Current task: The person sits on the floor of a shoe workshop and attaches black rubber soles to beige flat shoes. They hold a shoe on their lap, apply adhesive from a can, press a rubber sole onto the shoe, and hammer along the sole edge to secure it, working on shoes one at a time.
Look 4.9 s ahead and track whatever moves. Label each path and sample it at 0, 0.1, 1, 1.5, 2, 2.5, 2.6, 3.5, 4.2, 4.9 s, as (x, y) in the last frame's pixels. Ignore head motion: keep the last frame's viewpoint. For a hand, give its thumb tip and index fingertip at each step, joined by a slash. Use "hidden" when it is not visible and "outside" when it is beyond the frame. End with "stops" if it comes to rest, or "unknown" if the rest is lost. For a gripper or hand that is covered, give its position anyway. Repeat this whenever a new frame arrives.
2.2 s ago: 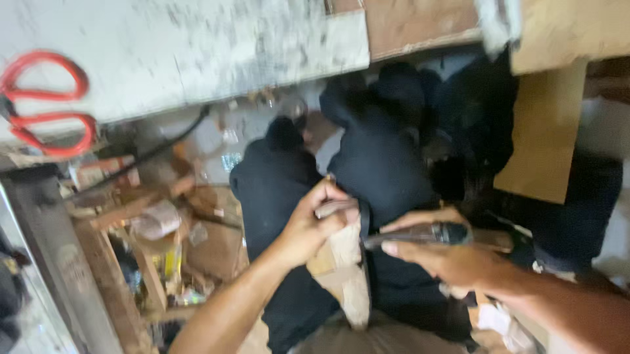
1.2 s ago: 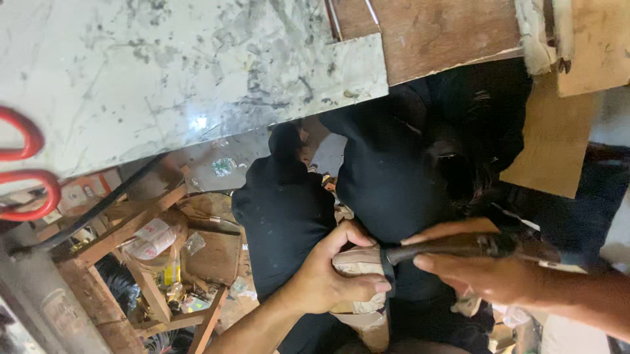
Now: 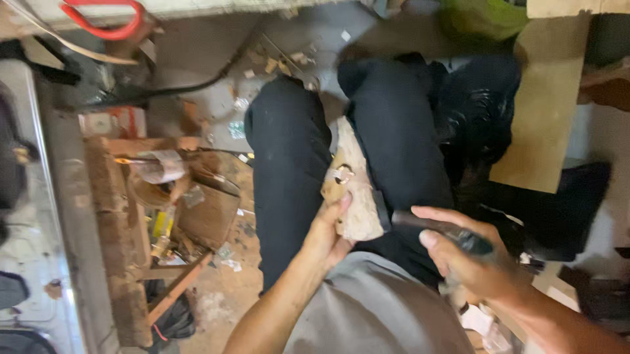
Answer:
beige flat shoe with ring buckle and black sole: (352, 185) (353, 187) (360, 197) (362, 199) (362, 192) (356, 196) (354, 197) (351, 187) (361, 158) (358, 112)
cobbler's hammer with white wrapped handle: (461, 241) (469, 239) (463, 242) (458, 227) (455, 218) (451, 255) (448, 254) (462, 206) (437, 239) (390, 154)
left hand: (346, 198)/(356, 182) (348, 200)/(355, 186) (364, 220)/(364, 204) (366, 228)/(367, 206) (366, 223)/(365, 194) (354, 228)/(356, 198) (351, 228)/(353, 199) (344, 216)/(354, 190) (322, 218)/(316, 150) (308, 121)/(301, 101)
right hand: (418, 242)/(410, 213) (431, 238)/(420, 218) (416, 244)/(429, 256) (412, 226)/(429, 247) (420, 222)/(429, 236) (409, 246)/(417, 240) (406, 245)/(413, 237) (403, 242)/(407, 233) (428, 239)/(429, 213) (373, 175)/(381, 147)

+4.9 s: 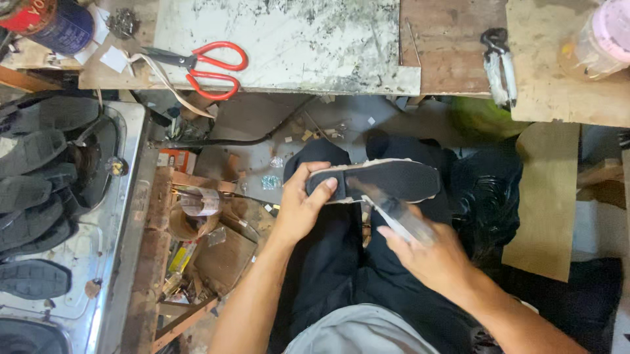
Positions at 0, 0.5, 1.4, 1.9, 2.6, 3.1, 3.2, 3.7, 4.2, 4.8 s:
beige flat shoe with ring buckle and black sole: (374, 182) (377, 185) (386, 187) (385, 188) (388, 192) (385, 187) (384, 188) (385, 187) (379, 184) (377, 175)
cobbler's hammer with white wrapped handle: (399, 218) (413, 231) (510, 305) (509, 335) (545, 272) (430, 240) (442, 244) (479, 315) (414, 228) (485, 246)
left hand: (333, 183)/(329, 168) (337, 184)/(333, 169) (361, 211)/(365, 164) (371, 212)/(367, 177) (367, 209)/(366, 178) (366, 207)/(364, 177) (367, 208)/(364, 177) (366, 208)/(365, 175) (349, 209)/(329, 165) (348, 198)/(330, 159)
right hand: (382, 234)/(391, 212) (404, 245)/(417, 230) (473, 306)/(463, 301) (470, 326)/(466, 315) (506, 266)/(512, 244) (437, 256)/(447, 258) (436, 265)/(443, 264) (432, 288)/(431, 265) (408, 252)/(419, 243) (432, 269)/(430, 260)

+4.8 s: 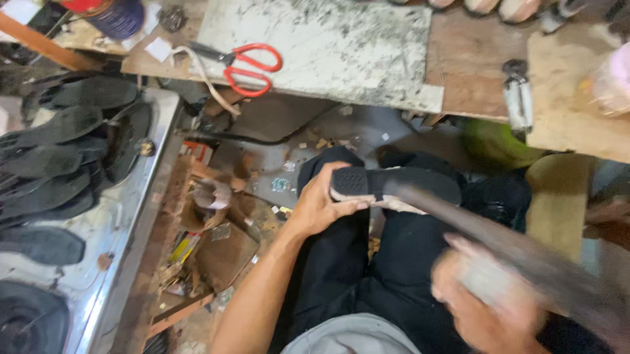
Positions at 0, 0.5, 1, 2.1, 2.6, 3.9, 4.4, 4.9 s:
beige flat shoe with ring buckle and black sole: (392, 189) (379, 197) (370, 199) (375, 232) (379, 232) outside outside outside
cobbler's hammer with white wrapped handle: (492, 270) (480, 217) (468, 104) (473, 108) stops
left hand: (361, 208)/(348, 168) (348, 196)/(337, 171) (339, 198)/(329, 170) (343, 239)/(348, 223) (341, 239)/(350, 227) outside outside (347, 148)/(343, 127)
right hand: (441, 284)/(439, 275) (462, 243)/(475, 228) (464, 131)/(482, 98) (453, 191)/(430, 197) (458, 199)/(439, 198) unknown

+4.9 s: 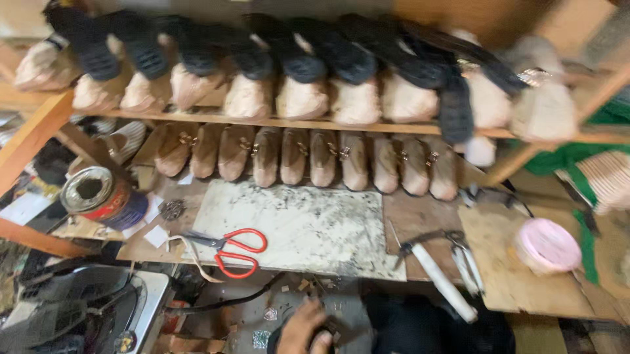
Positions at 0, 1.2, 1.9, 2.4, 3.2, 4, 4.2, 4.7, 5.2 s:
beige flat shoe on a last with tan underside: (541, 93) (529, 91) (537, 264) outside outside outside outside outside outside
left hand: (329, 325)/(323, 305) (334, 348)/(331, 335) outside/(334, 323) outside outside outside outside outside outside

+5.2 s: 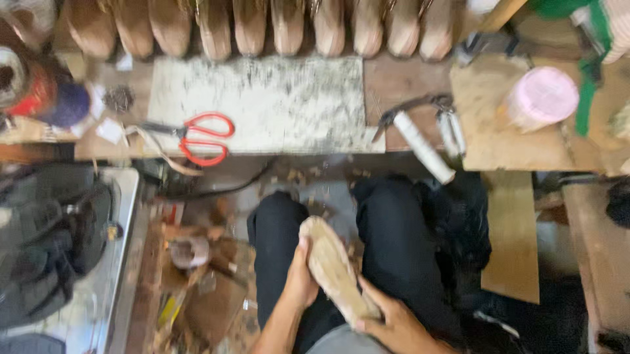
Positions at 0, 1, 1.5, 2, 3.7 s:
beige flat shoe on a last with tan underside: (338, 273) (336, 230) (334, 223) (338, 231) (342, 237)
left hand: (307, 236)/(330, 228) (311, 208)/(332, 199) (311, 204)/(332, 196) (315, 206)/(334, 198) (327, 207)/(343, 200)
right hand: (358, 323)/(361, 277) outside outside outside outside

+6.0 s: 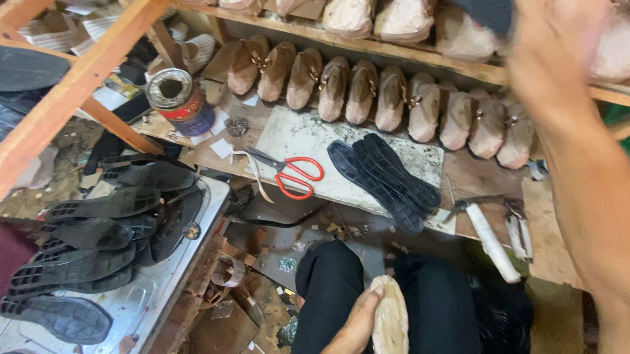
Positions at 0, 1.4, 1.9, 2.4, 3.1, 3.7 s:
beige flat shoe on a last with tan underside: (390, 317) outside outside outside outside outside
black rubber sole: (487, 15) outside outside outside outside outside
left hand: (382, 282)/(396, 277) (359, 337)/(379, 318) outside/(388, 329) outside outside outside

